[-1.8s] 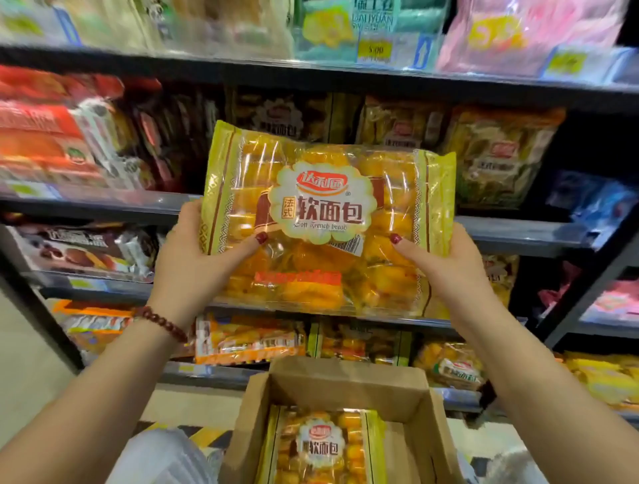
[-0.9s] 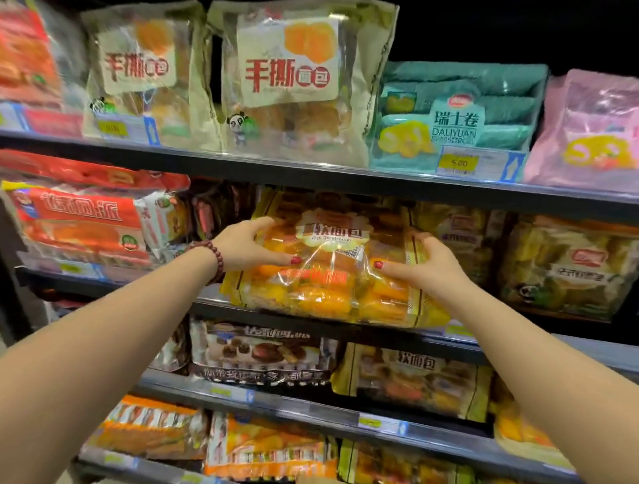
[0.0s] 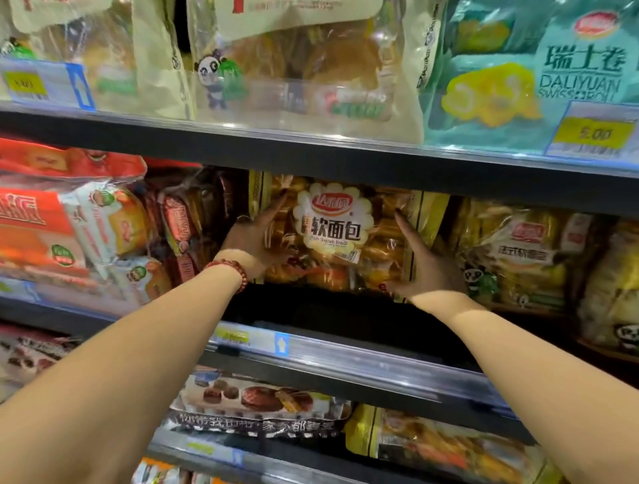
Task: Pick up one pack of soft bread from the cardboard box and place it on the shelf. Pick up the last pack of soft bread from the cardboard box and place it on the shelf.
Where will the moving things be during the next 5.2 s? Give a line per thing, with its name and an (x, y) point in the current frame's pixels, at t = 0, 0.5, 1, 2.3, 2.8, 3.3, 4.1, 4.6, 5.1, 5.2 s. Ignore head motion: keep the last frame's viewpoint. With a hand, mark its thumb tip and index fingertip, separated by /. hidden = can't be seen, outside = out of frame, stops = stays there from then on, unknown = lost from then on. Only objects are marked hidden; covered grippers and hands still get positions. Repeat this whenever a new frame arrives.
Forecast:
yellow-edged soft bread pack: (339, 234) (346, 228) (348, 230) hidden hidden hidden hidden (353, 214) stops
yellow-edged soft bread pack: hidden (336, 335) hidden outside outside outside outside outside outside outside
left hand: (292, 254)/(280, 191) (303, 268)/(322, 222) (307, 275)/(337, 233) outside outside outside outside outside outside outside/(90, 442)
right hand: (381, 283)/(399, 209) (372, 284)/(369, 228) (371, 286)/(362, 235) outside outside outside outside outside outside outside

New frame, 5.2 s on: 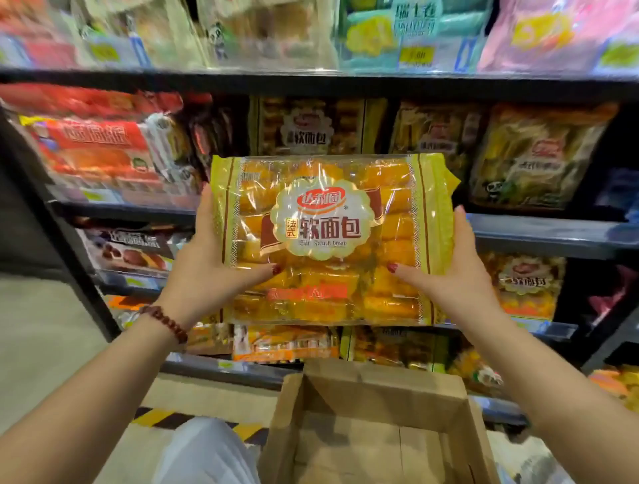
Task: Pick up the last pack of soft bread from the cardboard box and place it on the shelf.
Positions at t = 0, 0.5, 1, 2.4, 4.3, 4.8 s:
yellow-edged soft bread pack: (329, 239) (310, 195) (307, 169) (299, 161) (288, 163) (288, 163)
left hand: (275, 265)/(214, 181) (262, 211)/(250, 145) (271, 173)/(260, 123) (265, 171)/(249, 127) (517, 184)/(500, 131) (517, 187)/(507, 131)
right hand: (390, 262)/(452, 200) (360, 211)/(390, 152) (348, 175)/(372, 129) (341, 184)/(352, 135) (544, 174)/(598, 151) (543, 168)/(589, 135)

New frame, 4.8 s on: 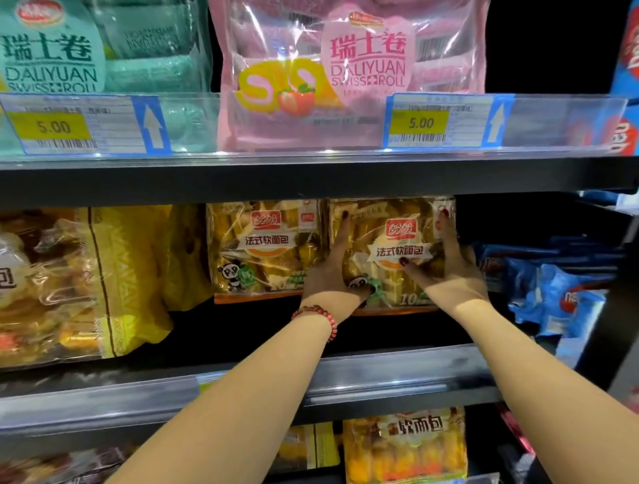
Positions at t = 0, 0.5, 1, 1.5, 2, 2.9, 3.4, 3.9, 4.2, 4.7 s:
panda-logo French bread bag: (266, 250) (266, 250) (264, 247) (265, 248) (258, 248) (242, 252) stops
left hand: (373, 288)/(343, 214) (376, 291)/(342, 220) (286, 273)/(253, 236) (264, 281)/(221, 227) (252, 279)/(219, 221) (148, 397)/(156, 335) outside outside/(147, 445) (187, 474)/(160, 430) (179, 479)/(146, 434)
right hand: (400, 259)/(441, 213) (403, 262)/(441, 216) (293, 282)/(291, 222) (269, 268)/(288, 220) (269, 276)/(275, 223) (241, 402)/(260, 333) outside (272, 471)/(300, 418) (272, 436)/(308, 418) (269, 448)/(296, 413)

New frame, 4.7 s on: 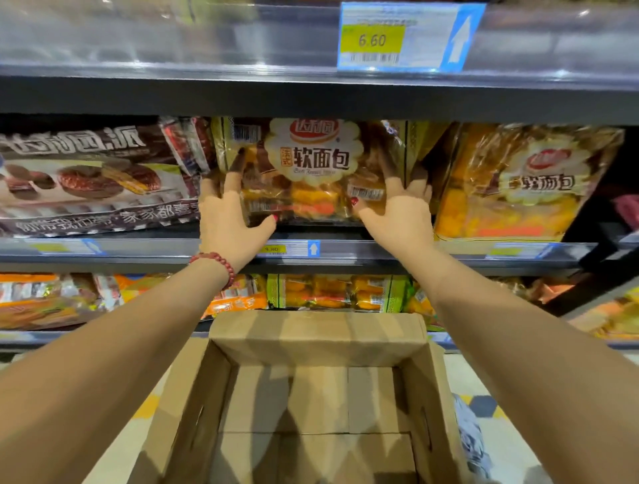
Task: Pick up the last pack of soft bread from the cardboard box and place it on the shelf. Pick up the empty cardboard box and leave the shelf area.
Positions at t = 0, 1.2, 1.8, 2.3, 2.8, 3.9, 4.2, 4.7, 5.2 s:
open cardboard box: (315, 414) (315, 414) (315, 414) (315, 414) (315, 414) (324, 427) (329, 432) (329, 433) (280, 476)
small orange soft bread bag: (524, 185) (524, 188) (516, 185) (512, 181) (485, 207) stops
left hand: (273, 211)/(232, 170) (488, 224)/(480, 162) (487, 226)/(473, 167) (491, 218)/(509, 163) (413, 265)/(446, 196) (198, 472)/(181, 397) outside/(180, 408) outside/(169, 410) outside
right hand: (360, 197)/(386, 174) (530, 205)/(573, 182) (523, 205)/(572, 172) (512, 201)/(539, 170) (515, 259)/(554, 200) (411, 456)/(437, 401) (429, 480)/(433, 404) outside/(441, 412) outside/(439, 419)

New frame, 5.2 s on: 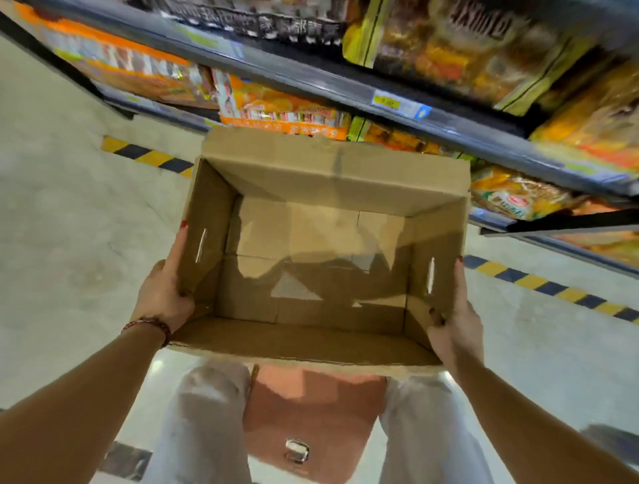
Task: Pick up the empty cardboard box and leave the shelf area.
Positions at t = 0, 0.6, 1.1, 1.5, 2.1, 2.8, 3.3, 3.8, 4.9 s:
open cardboard box: (319, 254) (174, 239) outside outside outside outside outside outside outside
left hand: (183, 294)/(181, 220) outside outside outside unknown
right hand: (434, 315)/(461, 257) (224, 208)/(128, 74) outside outside unknown

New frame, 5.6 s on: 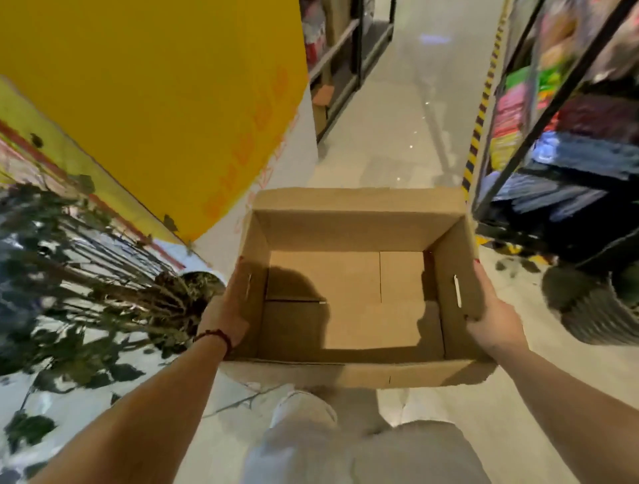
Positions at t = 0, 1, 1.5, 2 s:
open cardboard box: (354, 291) (353, 264) (350, 282) (347, 287)
left hand: (235, 321)/(235, 273) (285, 269)/(293, 237) (293, 288)/(297, 260) (291, 292)/(297, 266)
right hand: (468, 319)/(474, 257) (407, 305)/(420, 275) (393, 317)/(404, 293) (387, 323)/(398, 300)

